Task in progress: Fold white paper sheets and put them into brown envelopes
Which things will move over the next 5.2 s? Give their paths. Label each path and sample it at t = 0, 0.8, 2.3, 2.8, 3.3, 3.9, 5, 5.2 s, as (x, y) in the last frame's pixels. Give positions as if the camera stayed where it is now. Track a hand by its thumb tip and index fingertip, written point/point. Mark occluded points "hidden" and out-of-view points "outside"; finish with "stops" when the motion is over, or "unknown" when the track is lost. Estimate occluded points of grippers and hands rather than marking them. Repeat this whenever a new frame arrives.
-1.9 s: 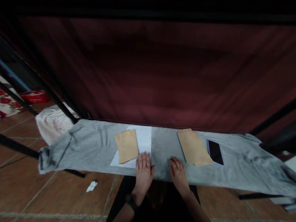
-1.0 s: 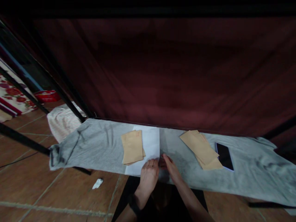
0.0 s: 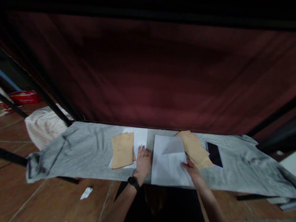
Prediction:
white paper sheet: (170, 160) (164, 158) (163, 150) (165, 151) (165, 151) (165, 152) (165, 155) (165, 160)
left hand: (148, 157)/(150, 152) (156, 168)/(154, 160) (157, 174)/(165, 169) (163, 172)/(167, 164) (162, 158)/(160, 148) (165, 169)/(165, 158) (153, 176)/(159, 171) (156, 185)/(161, 183)
right hand: (182, 162)/(180, 160) (185, 149)/(184, 140) (171, 174)/(169, 164) (170, 165)/(167, 156) (170, 159)/(171, 150) (171, 170)/(170, 159) (180, 181)/(179, 168) (188, 185)/(179, 177)

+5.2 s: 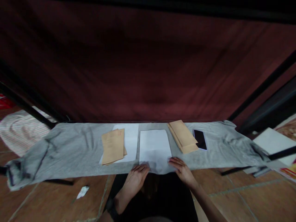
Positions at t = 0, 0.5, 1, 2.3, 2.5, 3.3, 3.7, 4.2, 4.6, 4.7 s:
white paper sheet: (155, 150) (158, 153) (158, 144) stops
left hand: (147, 173)/(151, 171) (142, 165)/(149, 163) (145, 148)/(144, 153) (160, 149)/(159, 141) (158, 147)/(156, 139) (154, 147)/(153, 139) (161, 149)/(162, 141) (156, 148)/(155, 140) (153, 149)/(152, 141) (153, 151)/(151, 142)
right hand: (176, 169)/(168, 163) (171, 168)/(167, 163) (172, 150)/(172, 149) (161, 153)/(159, 145) (163, 152)/(162, 143) (160, 144)/(160, 138) (162, 146)/(161, 140) (163, 147)/(164, 140) (167, 154)/(168, 146) (168, 157)/(169, 148)

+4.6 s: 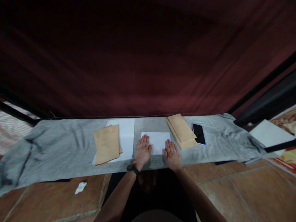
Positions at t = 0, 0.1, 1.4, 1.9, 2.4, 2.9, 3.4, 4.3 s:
stack of brown envelopes: (181, 131) (181, 131) (180, 130) (181, 131) (183, 124) (185, 124) (182, 130) (183, 132)
left hand: (151, 146)/(149, 137) (150, 148)/(148, 139) (153, 146)/(152, 138) (178, 130)/(178, 131) (179, 130)/(178, 123) (179, 134)/(177, 126) (175, 138)/(173, 132) (143, 147)/(140, 138)
right hand: (165, 151)/(166, 142) (166, 154)/(167, 144) (185, 132)/(187, 127) (182, 130)/(185, 128) (187, 124)/(187, 123) (190, 131)/(187, 128) (187, 130)/(186, 131) (163, 151)/(163, 143)

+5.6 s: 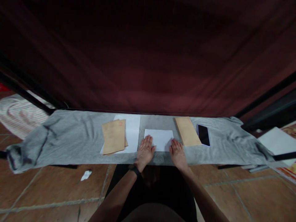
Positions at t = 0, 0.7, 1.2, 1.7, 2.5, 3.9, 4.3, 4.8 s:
left hand: (154, 147)/(153, 138) (155, 148)/(154, 138) (156, 146)/(155, 137) (160, 142)/(160, 133) (153, 143)/(152, 134) (157, 140)/(156, 132) (156, 142)/(157, 135) (156, 142)/(156, 134)
right hand: (169, 148)/(170, 140) (160, 136)/(159, 130) (161, 147)/(160, 139) (161, 146)/(160, 139) (171, 150)/(172, 141) (167, 153)/(168, 144) (162, 148)/(161, 141) (170, 148)/(172, 141)

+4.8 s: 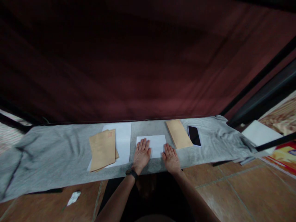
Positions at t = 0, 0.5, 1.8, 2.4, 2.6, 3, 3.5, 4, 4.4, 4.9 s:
white paper sheet: (153, 147) (152, 146) (153, 147) (156, 146) (148, 155) (145, 154) (152, 148) (153, 148) (153, 146) (158, 149)
right hand: (164, 154)/(165, 146) (155, 152)/(154, 145) (165, 149)/(168, 153) (179, 138)/(176, 137) (172, 144)/(170, 140) (163, 149)/(161, 144) (167, 145)/(165, 145) (167, 154)/(162, 153) (159, 149)/(156, 144) (164, 151)/(164, 150)

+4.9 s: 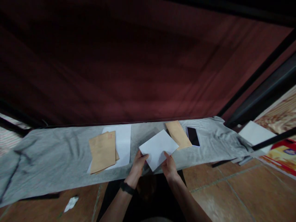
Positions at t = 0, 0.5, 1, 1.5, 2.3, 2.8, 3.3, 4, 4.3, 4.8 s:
white paper sheet: (158, 149) (150, 149) stops
left hand: (149, 155)/(147, 148) (137, 150)/(136, 139) (149, 155)/(151, 145) (147, 147)/(145, 140) (145, 158)/(147, 148) (145, 157)/(144, 148) (147, 148)/(147, 140) (149, 152)/(149, 144) (146, 156)/(145, 146) (146, 159)/(146, 148)
right hand: (164, 151)/(164, 151) (158, 154)/(156, 148) (150, 149)/(148, 144) (154, 147)/(154, 140) (149, 157)/(147, 149) (162, 156)/(162, 147) (151, 146)/(150, 140) (159, 147)/(160, 140) (161, 148)/(162, 140) (156, 161)/(155, 151)

